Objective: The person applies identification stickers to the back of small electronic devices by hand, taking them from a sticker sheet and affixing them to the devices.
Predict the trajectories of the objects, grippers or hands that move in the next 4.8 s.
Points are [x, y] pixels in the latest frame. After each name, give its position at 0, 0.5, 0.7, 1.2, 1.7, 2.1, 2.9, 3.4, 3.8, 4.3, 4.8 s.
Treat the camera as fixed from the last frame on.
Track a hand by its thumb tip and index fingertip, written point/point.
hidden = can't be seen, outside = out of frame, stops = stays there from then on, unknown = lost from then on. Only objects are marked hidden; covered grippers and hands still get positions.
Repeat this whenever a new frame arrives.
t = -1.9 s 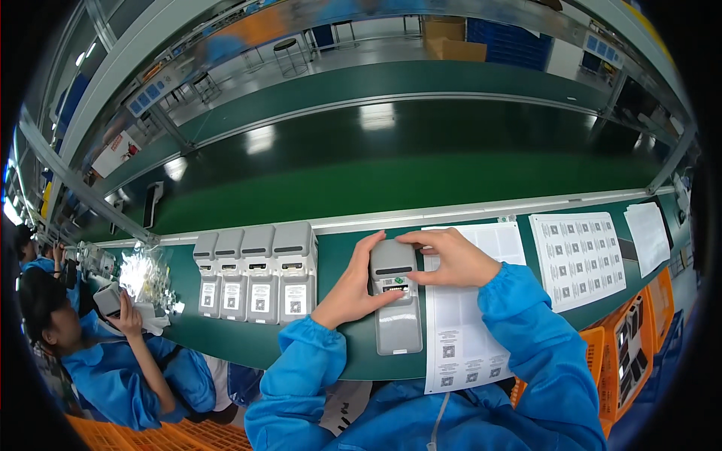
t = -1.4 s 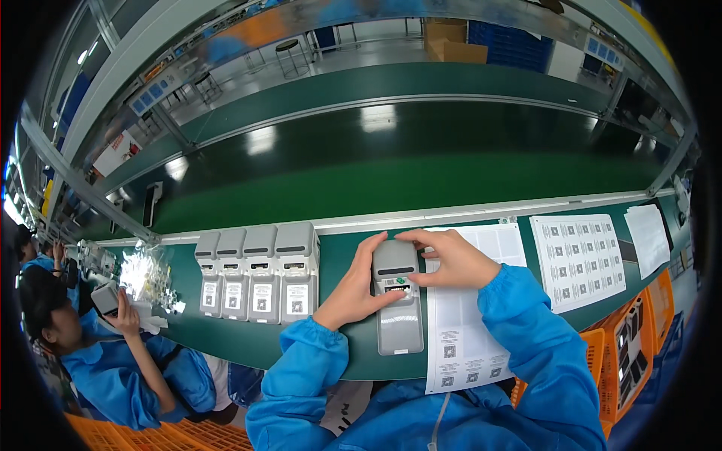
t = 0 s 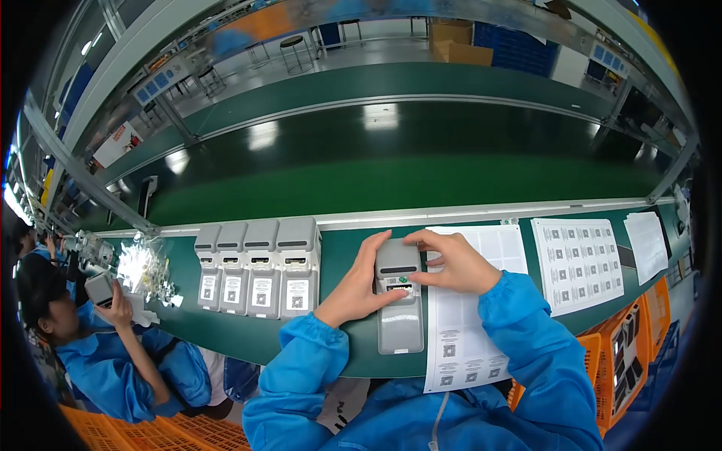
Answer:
left hand: [404, 295]/[389, 233] [404, 295]/[391, 234] [401, 288]/[406, 266] [400, 284]/[405, 275] [398, 283]/[399, 273] [400, 285]/[403, 271] [397, 287]/[401, 276] [401, 285]/[400, 274] [397, 290]/[404, 263] [396, 295]/[362, 233] [404, 294]/[366, 237]
right hand: [414, 277]/[403, 241] [412, 279]/[404, 242] [415, 279]/[407, 238] [411, 280]/[406, 240] [407, 280]/[402, 241] [409, 279]/[405, 243] [408, 279]/[401, 241] [409, 280]/[404, 242] [409, 279]/[403, 243] [408, 282]/[404, 258] [406, 275]/[413, 270]

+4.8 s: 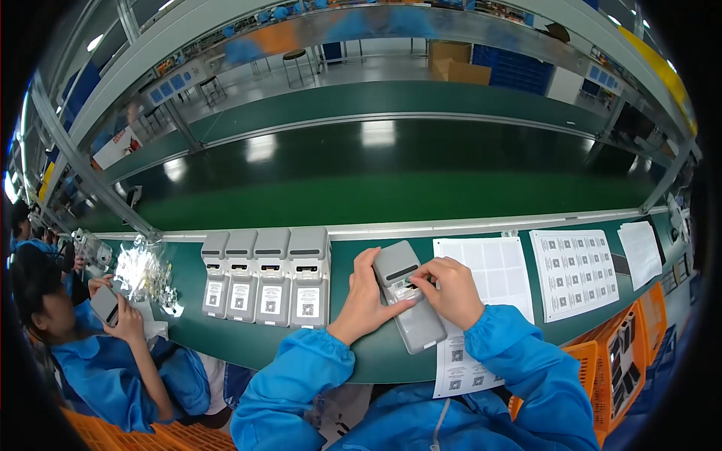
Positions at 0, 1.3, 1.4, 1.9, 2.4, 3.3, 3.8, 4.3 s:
grey handheld terminal: [407, 297] [409, 297] [410, 298] [408, 295] [403, 295] [401, 295] [389, 277] [389, 277]
small film with green dot: [406, 284] [407, 285] [408, 285] [460, 248] [501, 215] [504, 233] [511, 233] [511, 233]
left hand: [410, 303]/[375, 248] [412, 302]/[381, 250] [412, 302]/[380, 249] [408, 303]/[379, 247] [401, 302]/[374, 241] [394, 303]/[368, 239] [425, 337]/[436, 288] [457, 370]/[460, 329]
right hand: [414, 284]/[420, 280] [413, 286]/[419, 282] [413, 286]/[418, 281] [402, 314]/[407, 313] [501, 219]/[508, 227] [506, 234]/[523, 242] [480, 327]/[484, 306] [463, 358]/[469, 333]

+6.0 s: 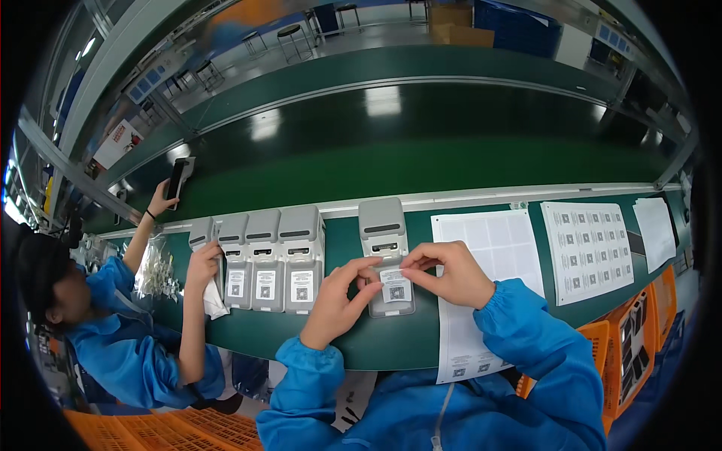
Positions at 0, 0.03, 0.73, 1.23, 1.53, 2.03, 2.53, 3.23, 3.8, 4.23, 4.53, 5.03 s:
white QR code sticker: [395, 286] [393, 287] [389, 288] [390, 289] [390, 289] [388, 289] [388, 289] [388, 287] [388, 285] [388, 285] [387, 286] [380, 286]
left hand: [376, 285]/[379, 262] [375, 286]/[378, 262] [379, 292]/[381, 269] [380, 293]/[383, 272] [379, 292]/[382, 271] [382, 297]/[382, 273] [385, 301]/[381, 272] [398, 330]/[394, 299] [389, 324]/[391, 300] [375, 321]/[369, 309] [377, 323]/[371, 299] [364, 326]/[360, 312]
right hand: [407, 274]/[405, 267] [404, 274]/[403, 268] [399, 275]/[397, 270] [399, 277]/[398, 271] [399, 277]/[398, 271] [398, 277]/[398, 271] [399, 277]/[397, 272] [400, 279]/[394, 265] [426, 317]/[403, 299] [397, 240]/[402, 195] [384, 247]/[390, 195] [378, 243]/[380, 198]

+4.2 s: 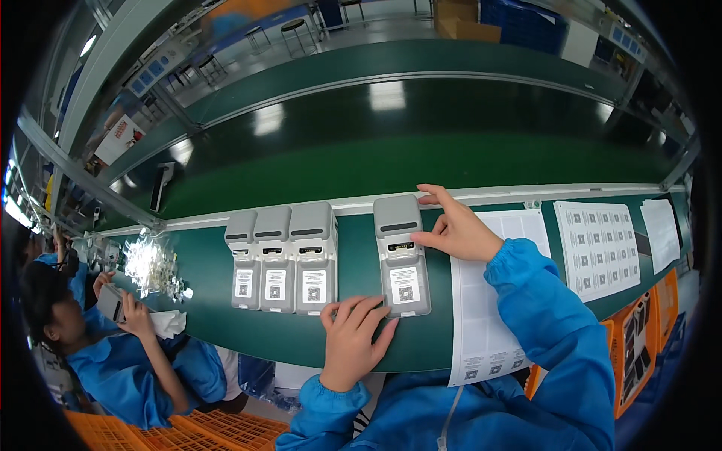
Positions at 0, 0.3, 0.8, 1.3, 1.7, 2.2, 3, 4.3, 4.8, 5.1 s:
grey handheld terminal: [400, 254] [401, 255] [393, 256] [361, 251] [355, 251] [328, 254] hidden hidden [290, 253] [290, 253]
grey handheld terminal: hidden hidden hidden hidden hidden hidden [580, 419] [534, 432] [566, 375] [604, 307]
grey handheld terminal: [314, 257] [314, 257] [314, 257] [314, 257] [314, 257] [291, 259] hidden hidden [255, 259] [255, 259]
grey handheld terminal: [274, 258] [274, 258] [274, 258] [274, 258] [274, 258] [261, 261] hidden hidden [227, 261] [227, 261]
grey handheld terminal: [243, 258] [243, 258] [243, 258] [243, 258] [243, 258] [236, 262] hidden hidden hidden [203, 260]
white QR code sticker: [405, 285] [404, 286] [396, 286] [364, 281] [357, 281] [329, 279] hidden hidden hidden [288, 279]
left hand: [390, 322]/[385, 310] [392, 324]/[386, 300] [378, 327]/[375, 312] [372, 319]/[325, 291] [380, 312]/[327, 286] [350, 306]/[314, 283] [467, 283]/[461, 248] [495, 279]/[483, 250] [493, 283]/[494, 265] [553, 339]/[558, 272]
right hand: [414, 240]/[418, 193] [400, 246]/[406, 192] [393, 243]/[396, 196] [363, 238]/[369, 194] [356, 239]/[365, 198] [341, 250]/[341, 198] [586, 388]/[588, 386] [537, 426]/[531, 426] [566, 385]/[562, 383] [583, 340]/[592, 327]

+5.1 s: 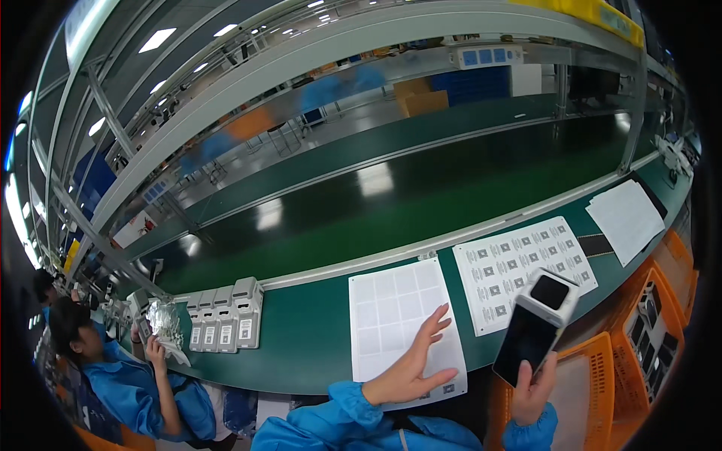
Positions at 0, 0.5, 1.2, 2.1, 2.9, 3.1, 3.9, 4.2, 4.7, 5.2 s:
grey handheld terminal: [535, 328] [339, 327] [332, 324] stops
small film with green dot: hidden hidden hidden [338, 316] [339, 316] [338, 316] hidden hidden [334, 315] [368, 294]
left hand: [451, 369]/[436, 307] [328, 312]/[361, 310] [347, 332]/[318, 285] [345, 327]/[325, 278] [346, 328]/[325, 279] [346, 328]/[325, 279] [339, 318]/[339, 310] [339, 318]/[338, 312] [325, 322]/[318, 301] [339, 332]/[326, 289]
right hand: [521, 367]/[533, 351] [354, 331]/[358, 285] [335, 317]/[336, 283] [350, 313]/[337, 288] [350, 314]/[338, 288] [350, 314]/[338, 288] [352, 317]/[340, 288] [350, 319]/[343, 291] [341, 314]/[335, 291] [332, 326]/[335, 324]

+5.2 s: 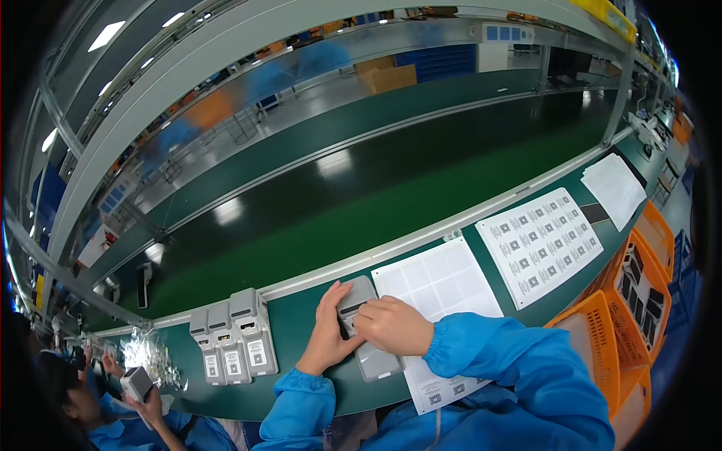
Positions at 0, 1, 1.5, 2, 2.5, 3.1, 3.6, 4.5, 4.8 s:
white QR code sticker: hidden [499, 358] [499, 358] [509, 357] [519, 356] [386, 352] [378, 354] stops
small film with green dot: [397, 286] [448, 233] stops
left hand: [367, 333]/[346, 288] [427, 369]/[427, 343] [492, 369]/[494, 335] [491, 362]/[495, 338] [497, 376]/[495, 327] [369, 357]/[362, 335] [371, 360]/[365, 340] stops
right hand: [363, 329]/[367, 326] [453, 231]/[469, 228] [513, 340]/[518, 326] [506, 353]/[507, 342] [520, 364]/[523, 358] [392, 341]/[387, 334] [383, 343]/[379, 336] stops

